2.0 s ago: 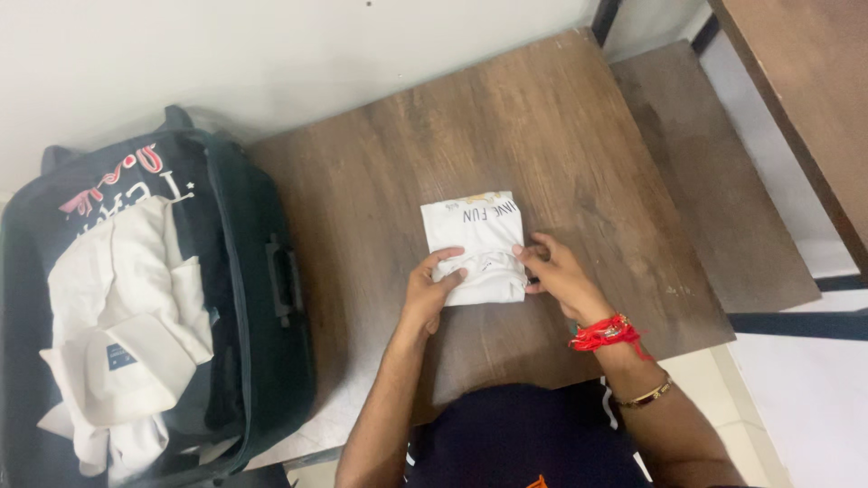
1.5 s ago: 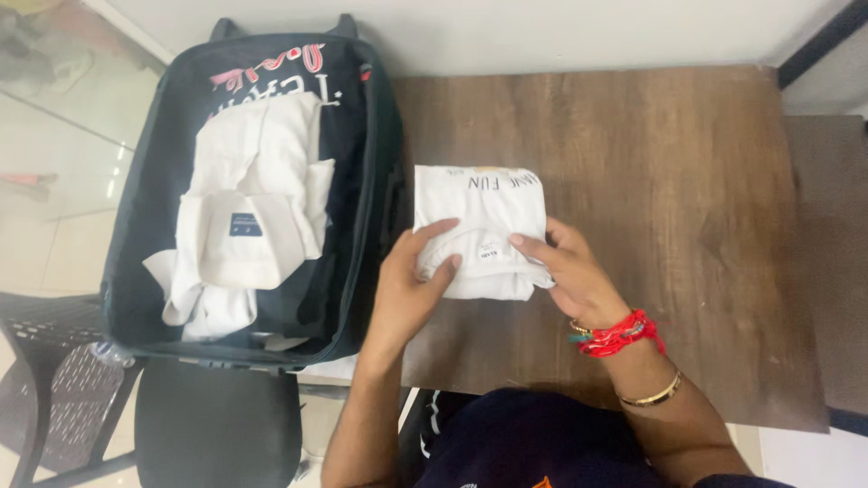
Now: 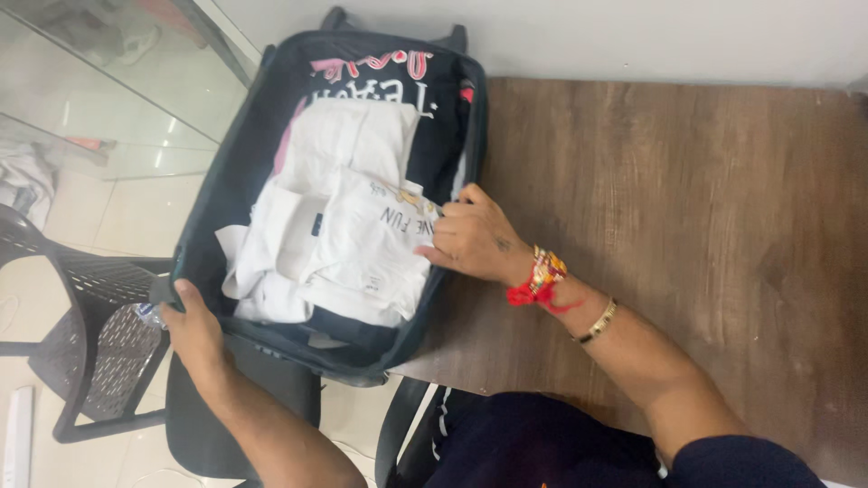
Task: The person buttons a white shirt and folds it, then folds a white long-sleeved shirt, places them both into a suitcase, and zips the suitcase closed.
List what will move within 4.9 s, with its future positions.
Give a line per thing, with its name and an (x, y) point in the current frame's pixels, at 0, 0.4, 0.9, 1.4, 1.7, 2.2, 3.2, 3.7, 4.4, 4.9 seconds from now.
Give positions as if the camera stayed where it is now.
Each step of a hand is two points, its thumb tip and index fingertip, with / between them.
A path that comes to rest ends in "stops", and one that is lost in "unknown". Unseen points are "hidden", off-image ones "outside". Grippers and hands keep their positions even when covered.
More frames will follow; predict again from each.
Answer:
teal suitcase: (330, 203) (431, 259) (496, 291) (574, 282) (635, 272) (675, 229) (680, 218) (654, 219) (661, 236) (679, 226)
left hand: (182, 277)/(175, 287) (230, 306)/(239, 282) (265, 270)/(181, 241) (330, 181)/(304, 143) (436, 89)/(435, 43) (554, 58)/(555, 12) (546, 44)/(546, 2) (545, 70)/(580, 29) (548, 50)/(578, 54) (561, 39)/(576, 30)
right hand: (418, 253)/(454, 251) (508, 362)/(548, 363) (552, 430)/(596, 438) (563, 435)/(614, 444) (557, 389)/(608, 397) (566, 308)/(610, 328) (577, 317)/(610, 324) (567, 331)/(578, 312) (677, 349)/(677, 331) (573, 105)/(594, 56)

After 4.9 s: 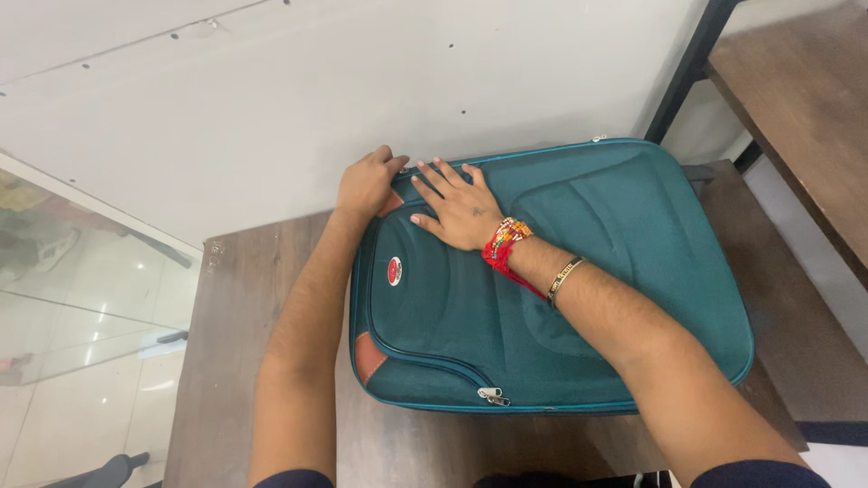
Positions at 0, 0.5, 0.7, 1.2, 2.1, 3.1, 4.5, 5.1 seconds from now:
teal suitcase: (547, 278) (542, 276) (540, 280) (540, 278) (535, 274) (537, 273) (532, 268) (521, 262)
left hand: (391, 172)/(400, 163) (336, 189)/(353, 188) (340, 182)/(358, 181) (313, 235)/(337, 227) (324, 386)/(338, 378) (480, 426)/(470, 429) (461, 416)/(463, 386) (451, 401)/(443, 367)
right hand: (415, 219)/(418, 179) (413, 218)/(415, 177) (412, 219)/(414, 178) (410, 219)/(411, 178) (405, 220)/(403, 178) (408, 236)/(407, 197) (473, 426)/(481, 431) (623, 406)/(635, 434)

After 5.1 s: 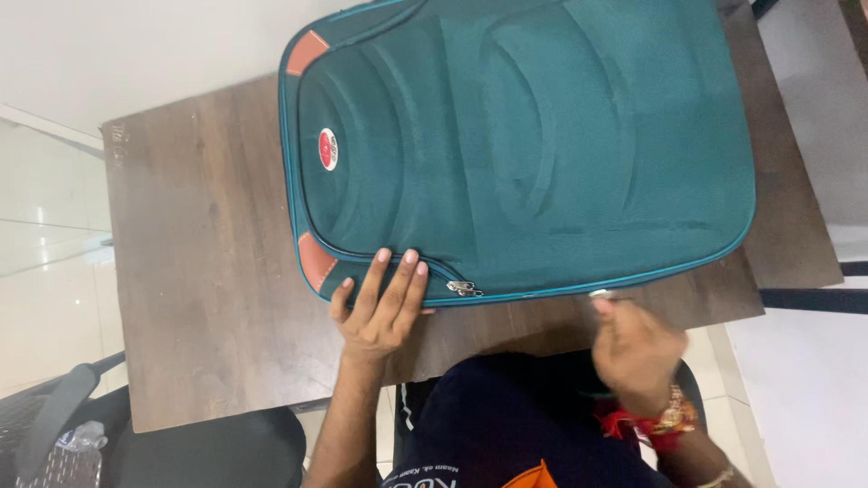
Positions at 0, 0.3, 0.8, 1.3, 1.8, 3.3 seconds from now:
teal suitcase: (515, 146) (515, 153) (506, 157) (489, 163) (490, 161) (513, 163)
left hand: (431, 298)/(422, 264) (435, 301)/(424, 264) (678, 309)/(705, 241) (679, 288)/(706, 217) (679, 287)/(706, 221) (516, 234)/(492, 170)
right hand: (609, 301)/(617, 328) (729, 269)/(731, 299) (718, 272)/(727, 272) (755, 228)/(752, 231) (708, 11)/(711, 4) (527, 206)/(540, 126)

